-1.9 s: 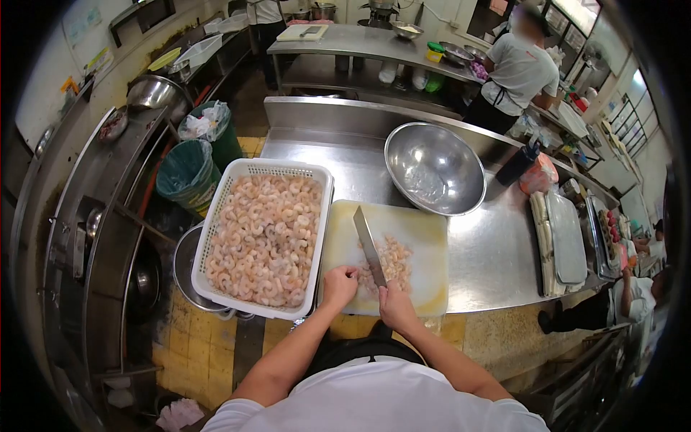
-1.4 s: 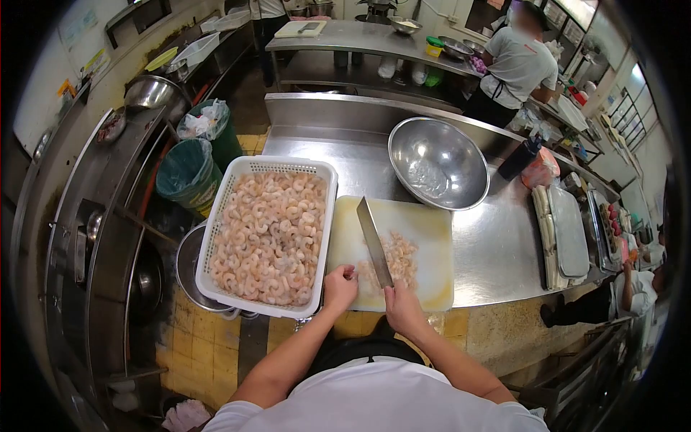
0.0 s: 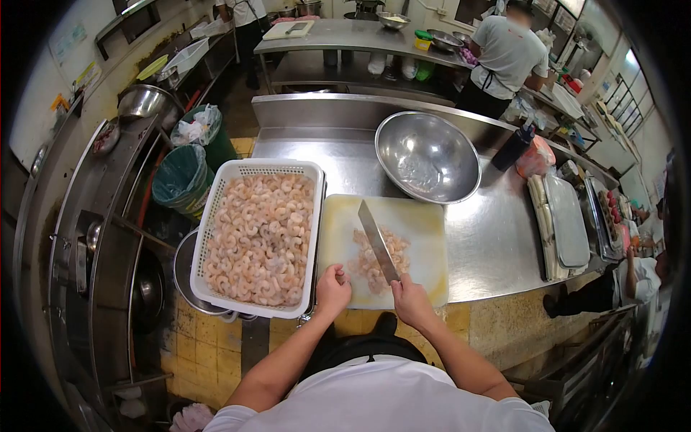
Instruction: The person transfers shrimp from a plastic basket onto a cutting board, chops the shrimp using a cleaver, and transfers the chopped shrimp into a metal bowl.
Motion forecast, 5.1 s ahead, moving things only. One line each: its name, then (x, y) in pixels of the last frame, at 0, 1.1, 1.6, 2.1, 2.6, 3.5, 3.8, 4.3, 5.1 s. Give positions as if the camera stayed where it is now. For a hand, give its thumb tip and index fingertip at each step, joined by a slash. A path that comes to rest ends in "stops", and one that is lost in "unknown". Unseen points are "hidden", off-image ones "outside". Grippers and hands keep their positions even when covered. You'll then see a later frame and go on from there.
steel cleaver: (379, 244) (364, 239) (365, 245) (391, 226) (370, 229) (360, 253) (373, 251) (394, 237) (392, 259)
left hand: (345, 280)/(340, 268) (345, 278)/(344, 267) (347, 272)/(345, 264) (350, 269)/(348, 259) (350, 267)/(347, 258) (333, 274)/(329, 260) (334, 274)/(327, 261) (347, 256)/(340, 243) (339, 255)/(339, 248)
right hand: (394, 284)/(401, 286) (382, 282)/(388, 282) (384, 284)/(391, 284) (406, 264)/(412, 267) (389, 267)/(394, 267) (379, 294)/(386, 295) (388, 293)/(395, 295) (411, 276)/(417, 279) (418, 298)/(424, 295)

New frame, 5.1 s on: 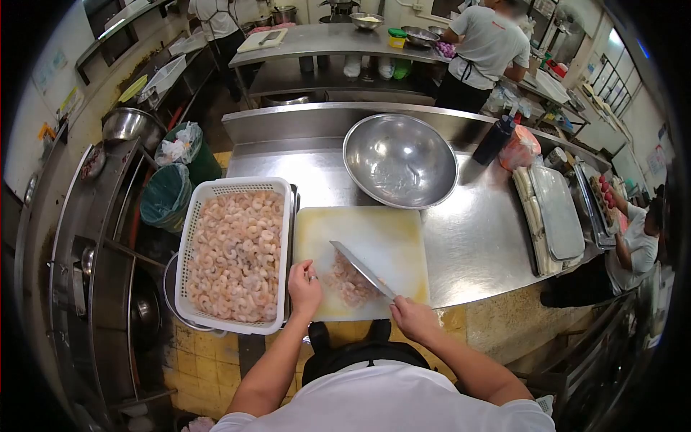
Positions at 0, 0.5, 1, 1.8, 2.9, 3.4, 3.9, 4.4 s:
steel cleaver: (364, 271) (365, 263) (352, 299) (415, 280) (361, 286) (396, 224) (423, 143) (408, 198)
batch of chopped shrimp: (352, 280) (358, 277) (361, 275) (361, 282) (353, 275) (384, 202) (396, 173) (396, 173)
left hand: (311, 270)/(311, 263) (328, 253)/(323, 243) (363, 264)/(344, 235) (353, 264)/(349, 251) (367, 284)/(340, 251) (405, 212)/(374, 171) (365, 196)/(354, 188) (353, 305)/(344, 289)
right hand: (393, 309)/(399, 305) (392, 302)/(400, 298) (390, 329)/(397, 321) (430, 311)/(430, 321) (370, 313)/(371, 324) (406, 265)/(402, 281) (435, 183)/(437, 185) (423, 249)/(424, 257)

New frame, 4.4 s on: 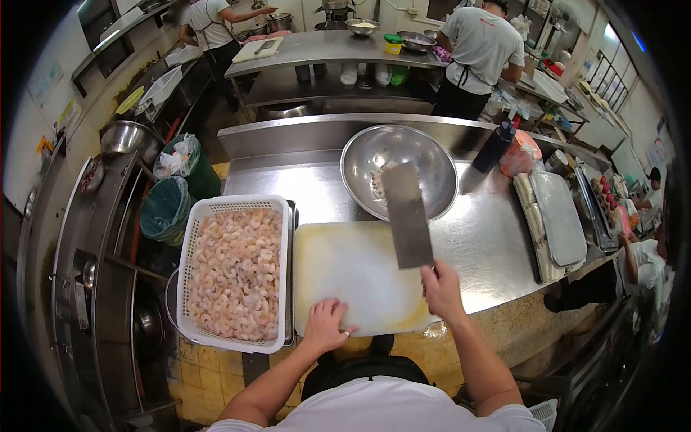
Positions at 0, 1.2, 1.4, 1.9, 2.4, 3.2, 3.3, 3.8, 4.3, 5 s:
steel cleaver: (407, 216) (403, 282) (404, 284) (395, 290) (371, 308) (381, 306) (384, 301) (420, 306) (509, 352) (423, 308)
batch of peeled shrimp: hidden hidden hidden hidden (262, 252) (274, 241) (307, 246) (358, 278) stops
left hand: (354, 323)/(345, 307) (389, 166)/(381, 178) (402, 178)/(392, 166) (273, 268)/(251, 243) (271, 269)/(263, 244) (283, 232)/(285, 226) (316, 235)/(317, 229) (373, 290)/(369, 274) (446, 315)/(446, 302) (375, 296)/(372, 286)
right hand: (423, 268)/(425, 276) (419, 323)/(422, 325) (419, 325)/(422, 327) (404, 333)/(408, 333) (374, 350)/(377, 352) (378, 350)/(382, 350) (381, 346)/(384, 347) (414, 347)/(415, 347) (475, 388)/(465, 393) (414, 348)/(408, 355)

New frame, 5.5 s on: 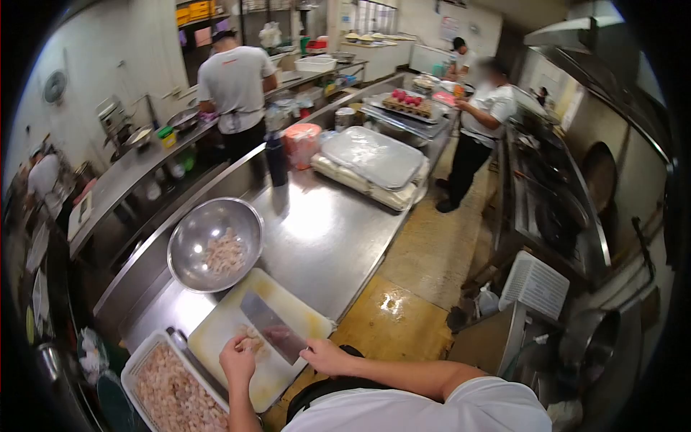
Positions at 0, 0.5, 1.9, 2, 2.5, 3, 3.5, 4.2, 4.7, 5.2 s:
steel cleaver: (274, 327) (231, 348) (267, 314) (265, 310) (242, 318) (247, 339) (255, 321) (264, 319) (263, 323) (260, 326)
handful of peeled shrimp: hidden (182, 400) (236, 335) hidden hidden hidden hidden hidden hidden hidden
handful of peeled shrimp: hidden hidden hidden hidden (163, 385) (185, 394) (176, 369) (235, 338) hidden hidden
left hand: (251, 342)/(243, 337) (194, 391)/(178, 393) (236, 333)/(230, 327) (227, 335)/(220, 327) (175, 379)/(154, 379) (191, 383)/(187, 380) (169, 358)/(169, 354) (248, 368)/(231, 365) (194, 365)/(188, 360) (183, 382)/(181, 380)
right hand: (302, 352)/(309, 354) (271, 364)/(279, 364) (300, 334)/(304, 331) (299, 332)/(302, 326) (282, 329)/(275, 321) (291, 345)/(283, 337) (295, 337)/(291, 330) (301, 334)/(296, 325) (299, 340)/(293, 331) (298, 345)/(295, 335)

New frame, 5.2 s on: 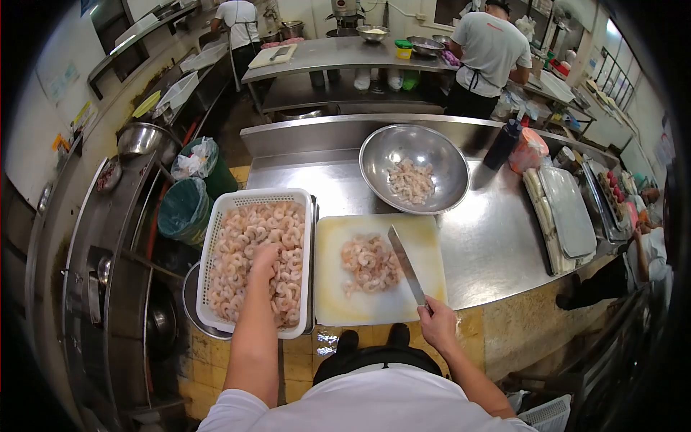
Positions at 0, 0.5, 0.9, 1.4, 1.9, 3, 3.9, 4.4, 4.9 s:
steel cleaver: (407, 266) (417, 264) (418, 265) (410, 269) (404, 255) (402, 246) (390, 246) (388, 250) (381, 244)
handful of peeled shrimp: (271, 251) (359, 252) hidden hidden hidden hidden hidden hidden hidden
left hand: (280, 246)/(278, 243) (360, 252)/(357, 244) (379, 249)/(373, 233) (388, 267)/(387, 253) (390, 271)/(391, 266) (385, 261)/(383, 259) (383, 266)/(381, 262) stops
right hand: (421, 308)/(424, 298) (430, 305)/(432, 294) (428, 310)/(430, 301) (423, 313)/(426, 308) (420, 298)/(426, 299) (423, 287)/(426, 287) (411, 285)/(416, 285) (410, 288)/(415, 288) (406, 282)/(410, 283)

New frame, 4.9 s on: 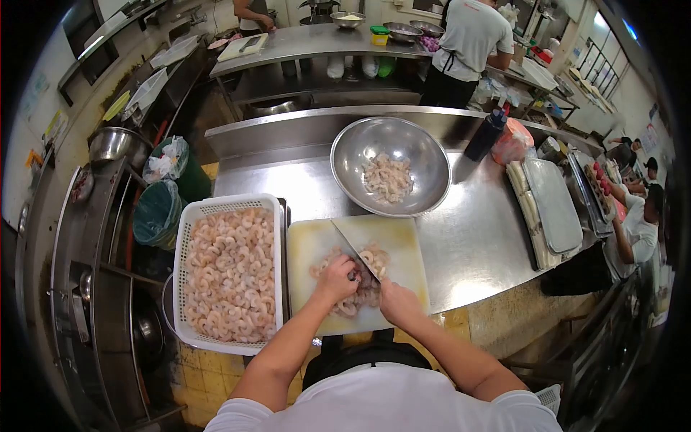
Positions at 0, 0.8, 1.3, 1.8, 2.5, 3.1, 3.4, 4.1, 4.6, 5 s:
steel cleaver: (356, 252) (363, 258) (366, 248) (376, 240) (391, 260) (423, 273) (430, 275) (413, 275) (387, 269) (378, 263)
left hand: (357, 275)/(354, 269) (345, 267)/(340, 260) (335, 262)/(323, 253) (338, 285)/(328, 272) (345, 272)/(337, 259) (391, 253)/(396, 236) (391, 261)/(392, 255) (359, 261)/(355, 258) (354, 278)/(353, 279) (352, 281)/(352, 278)
right hand: (385, 291)/(389, 291) (388, 295)/(393, 294) (392, 287)/(396, 285) (401, 283)/(406, 281) (414, 303)/(416, 299) (434, 321)/(434, 321) (439, 323)/(439, 324) (425, 320)/(427, 320) (410, 313)/(411, 310) (400, 308)/(400, 303)

